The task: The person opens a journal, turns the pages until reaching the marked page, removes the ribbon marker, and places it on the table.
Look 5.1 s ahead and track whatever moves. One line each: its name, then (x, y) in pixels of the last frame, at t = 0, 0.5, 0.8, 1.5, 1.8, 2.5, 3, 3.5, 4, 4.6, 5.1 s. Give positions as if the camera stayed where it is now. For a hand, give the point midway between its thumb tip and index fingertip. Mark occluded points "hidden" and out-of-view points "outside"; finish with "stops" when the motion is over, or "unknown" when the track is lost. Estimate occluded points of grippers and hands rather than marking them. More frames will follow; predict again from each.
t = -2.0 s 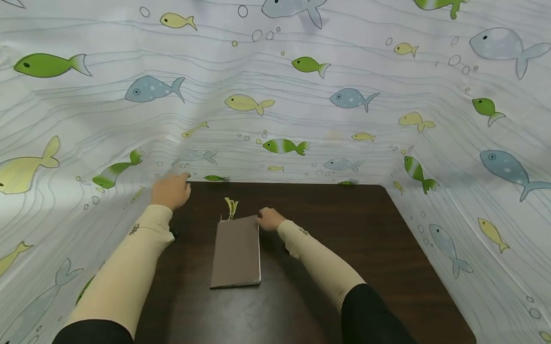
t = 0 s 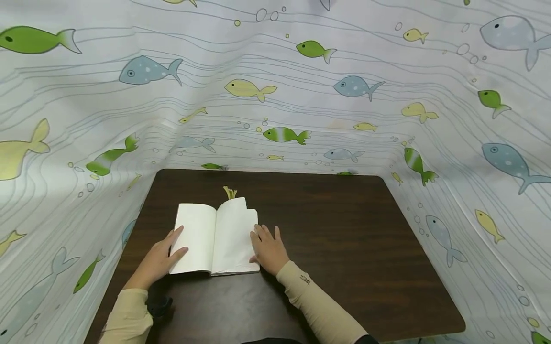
right hand: (245, 248) (216, 248) (195, 265) (246, 258) (246, 257) (233, 243) (204, 254) (208, 260) (240, 255) (241, 249) (230, 238)

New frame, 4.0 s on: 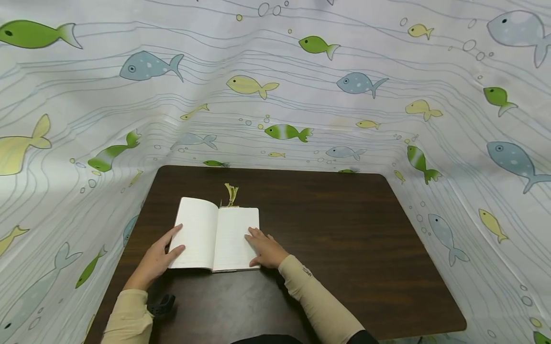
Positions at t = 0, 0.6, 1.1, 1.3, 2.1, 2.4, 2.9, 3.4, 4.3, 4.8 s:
right hand: (242, 253) (242, 246) (231, 235) (215, 237) (226, 259) (241, 254) (240, 251) (241, 234) (196, 263) (227, 238)

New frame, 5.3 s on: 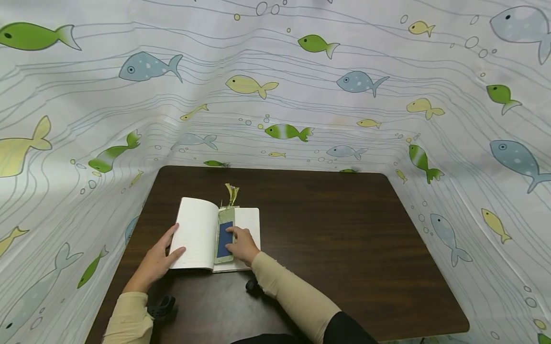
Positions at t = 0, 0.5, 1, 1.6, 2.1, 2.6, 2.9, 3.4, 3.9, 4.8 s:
blue and green tasseled bookmark: (225, 236) (270, 218) (346, 218) (369, 222) stops
right hand: (220, 239) (267, 222) (347, 221) (371, 225) (318, 214) (242, 247) (242, 252) (242, 246) (242, 237) (197, 268)

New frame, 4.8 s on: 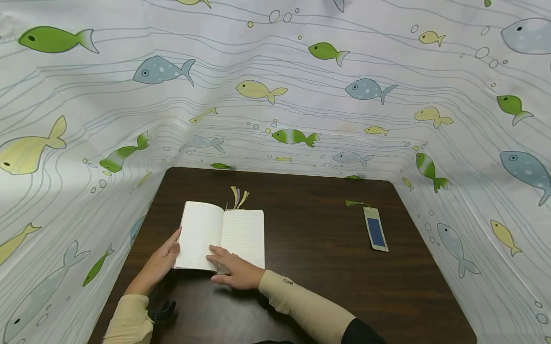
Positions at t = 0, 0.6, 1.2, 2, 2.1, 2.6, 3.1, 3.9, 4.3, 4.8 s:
right hand: (202, 270) (247, 253) (249, 252) (229, 243) (220, 248) (201, 271) (237, 257) (251, 253) (254, 247) (238, 236)

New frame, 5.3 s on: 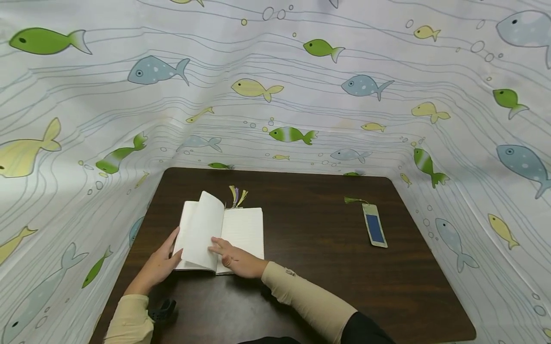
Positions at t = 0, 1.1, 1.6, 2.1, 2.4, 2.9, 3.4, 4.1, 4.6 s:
right hand: (207, 254) (246, 255) (247, 250) (244, 240) (242, 236) (209, 248) (199, 271) (242, 256) (246, 249)

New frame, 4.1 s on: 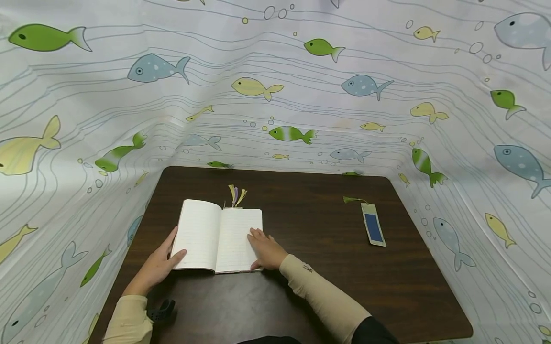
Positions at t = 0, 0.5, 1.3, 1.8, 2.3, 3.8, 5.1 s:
right hand: (242, 255) (246, 248) (223, 235) (197, 266) (226, 257) (218, 240) (231, 235)

